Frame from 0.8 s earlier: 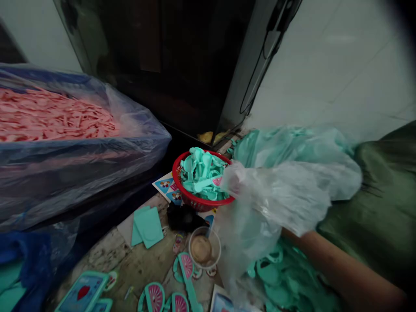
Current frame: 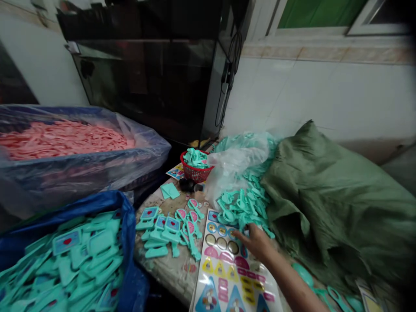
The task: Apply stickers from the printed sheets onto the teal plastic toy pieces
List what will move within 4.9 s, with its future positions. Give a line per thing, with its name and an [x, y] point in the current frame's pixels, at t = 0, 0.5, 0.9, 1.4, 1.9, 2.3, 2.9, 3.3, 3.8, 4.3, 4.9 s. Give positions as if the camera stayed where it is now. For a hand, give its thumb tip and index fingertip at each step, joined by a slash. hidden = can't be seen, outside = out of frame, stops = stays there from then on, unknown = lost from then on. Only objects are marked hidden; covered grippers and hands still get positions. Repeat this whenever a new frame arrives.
teal toy pizza cutter: hidden [228, 285] outside outside [202, 297] [202, 291] stops
pink semicircle sticker: [226, 257] [226, 257] [226, 257] [226, 257] hidden hidden hidden hidden hidden [221, 254] [215, 257]
right hand: [237, 229]/[244, 233] [227, 307]/outside outside [246, 309]/[235, 294] [226, 257]/[223, 260] [222, 250]/[222, 255] [218, 249]/[219, 254] [218, 248]/[220, 252] [218, 246]/[220, 250] [215, 249]/[218, 253] [216, 255]/[225, 260]

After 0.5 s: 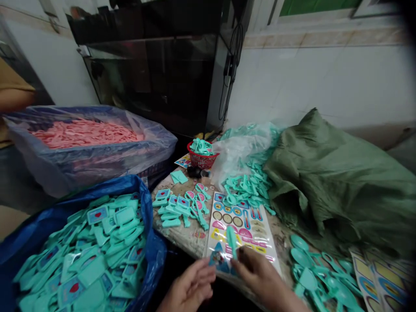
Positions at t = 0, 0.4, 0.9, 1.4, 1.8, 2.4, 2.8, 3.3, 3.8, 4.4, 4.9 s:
teal toy pizza cutter: [232, 243] [212, 271] [203, 264] [211, 249] [211, 247] [210, 248] [210, 248] [211, 248] [210, 249] [211, 249] [217, 260]
pink semicircle sticker: [232, 230] [232, 230] [232, 230] hidden hidden hidden hidden hidden [226, 226] [221, 227] [228, 241]
left hand: [212, 283]/[214, 257] [213, 268]/[217, 260] [203, 249]/[205, 245] [214, 235]/[213, 236] [215, 234]/[213, 235] [215, 234]/[214, 235] [215, 234]/[215, 234] [214, 235]/[215, 235] [215, 235]/[215, 235] [214, 235]/[214, 237] [217, 246]/[222, 244]
right hand: [232, 257]/[237, 265] [211, 297]/[208, 287] [247, 258]/[239, 252] [230, 225]/[228, 228] [227, 222]/[227, 226] [224, 221]/[225, 225] [224, 221]/[225, 224] [223, 219]/[226, 222] [221, 221]/[224, 224] [222, 224]/[230, 228] [233, 236]/[238, 247]

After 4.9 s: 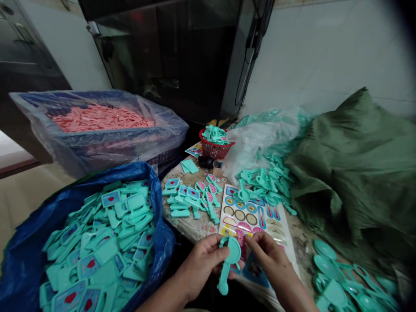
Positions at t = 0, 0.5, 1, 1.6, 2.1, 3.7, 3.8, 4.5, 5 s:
teal toy pizza cutter: [229, 262] [227, 269] [223, 270] [224, 264] [225, 267] [202, 229] [203, 208] [211, 199] [211, 199]
teal toy pizza cutter: hidden hidden hidden hidden hidden hidden hidden [246, 194] [230, 255]
pink semicircle sticker: [241, 240] [242, 249] [240, 257] [232, 256] [229, 255] [207, 218] [206, 198] [212, 190] [212, 190]
left hand: [230, 247]/[235, 244] [231, 257]/[237, 253] [225, 255]/[233, 250] [224, 253]/[229, 244] [225, 255]/[230, 250] [205, 219]/[206, 214] [202, 198]/[201, 192] [216, 241]/[223, 240] [238, 247]/[239, 236]
right hand: [248, 237]/[252, 247] [249, 247]/[244, 245] [243, 251]/[253, 268] [238, 253]/[241, 265] [234, 252]/[242, 269] unknown

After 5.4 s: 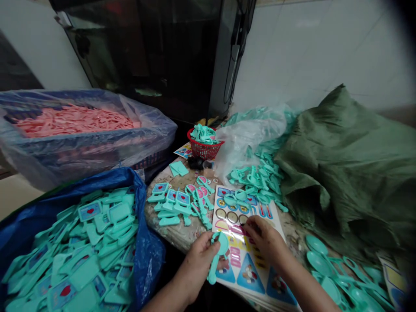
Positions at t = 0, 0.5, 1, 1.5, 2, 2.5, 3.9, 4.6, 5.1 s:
teal toy pizza cutter: [218, 254] [217, 253] [217, 252] [217, 254] [221, 261] [227, 265] [229, 267] [216, 246] [202, 202]
pink semicircle sticker: [246, 233] [238, 230] [237, 229] [242, 234] [234, 249] [230, 253] [227, 253] [218, 234] [203, 190]
left hand: [223, 241]/[222, 236] [223, 239]/[223, 236] [225, 239]/[224, 236] [224, 240]/[224, 236] [219, 246]/[224, 243] [222, 255]/[224, 245] [225, 261]/[227, 254] [213, 236]/[217, 230] [200, 209]/[200, 200]
right hand: [246, 226]/[245, 227] [242, 224]/[245, 228] [239, 224]/[244, 228] [246, 230]/[252, 240] [238, 243]/[243, 258] [234, 248]/[240, 259] [233, 253]/[241, 261] [244, 236]/[251, 251] [243, 205]/[244, 209]

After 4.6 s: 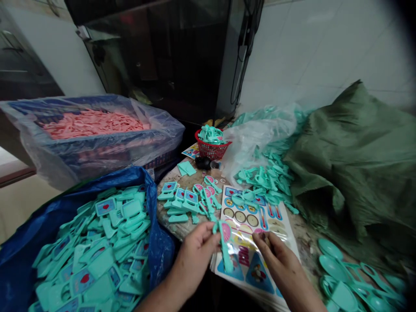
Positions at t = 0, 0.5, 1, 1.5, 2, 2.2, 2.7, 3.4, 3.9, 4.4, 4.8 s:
teal toy pizza cutter: [224, 243] [209, 201] stops
teal toy pizza cutter: [248, 196] [247, 195] [237, 243] [237, 252] [238, 250] [238, 251] [237, 253] [238, 258] [236, 256] stops
pink semicircle sticker: [226, 231] [210, 189] stops
pink semicircle sticker: hidden hidden [262, 233] [263, 233] [262, 233] [262, 232] [269, 241] [239, 247] [233, 243] stops
left hand: [222, 232]/[225, 227] [208, 206]/[208, 198] [239, 236]/[239, 231] [240, 240]/[234, 233] [242, 239]/[236, 233] [242, 239]/[236, 233] [244, 242]/[238, 238] [235, 250]/[236, 238] stops
right hand: [253, 235]/[260, 250] [251, 204]/[252, 208] [263, 244]/[257, 247] [270, 229]/[271, 233] [269, 231]/[271, 235] [265, 230]/[271, 234] [271, 238]/[278, 246] [245, 241]/[251, 251] [241, 242]/[250, 248] stops

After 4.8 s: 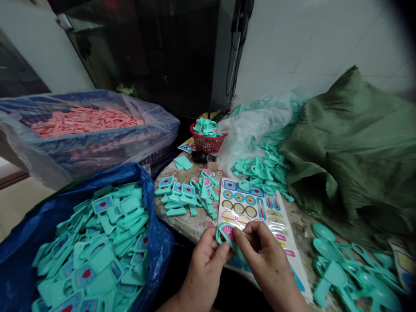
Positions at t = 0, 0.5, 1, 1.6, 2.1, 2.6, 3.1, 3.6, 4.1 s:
teal toy pizza cutter: [231, 242] [231, 241] [231, 240] [226, 240] [226, 248] [203, 186] stops
teal toy pizza cutter: hidden hidden hidden hidden hidden [277, 182] [276, 179] [237, 235] [231, 259]
pink semicircle sticker: [228, 231] [227, 231] [227, 231] [224, 233] [226, 242] [207, 178] [206, 183] stops
left hand: [230, 240]/[232, 229] [228, 241]/[230, 228] [229, 240]/[230, 228] [227, 237]/[229, 230] [227, 246]/[228, 251] [202, 180]/[202, 176] [207, 202]/[211, 196] [239, 229]/[235, 216] [233, 239]/[230, 230]
right hand: [235, 230]/[245, 238] [235, 230]/[244, 237] [235, 231]/[244, 238] [232, 233]/[241, 240] [230, 245]/[242, 248] [271, 187]/[267, 193] [272, 181]/[276, 190] [244, 257]/[246, 260] [332, 271]/[325, 270]

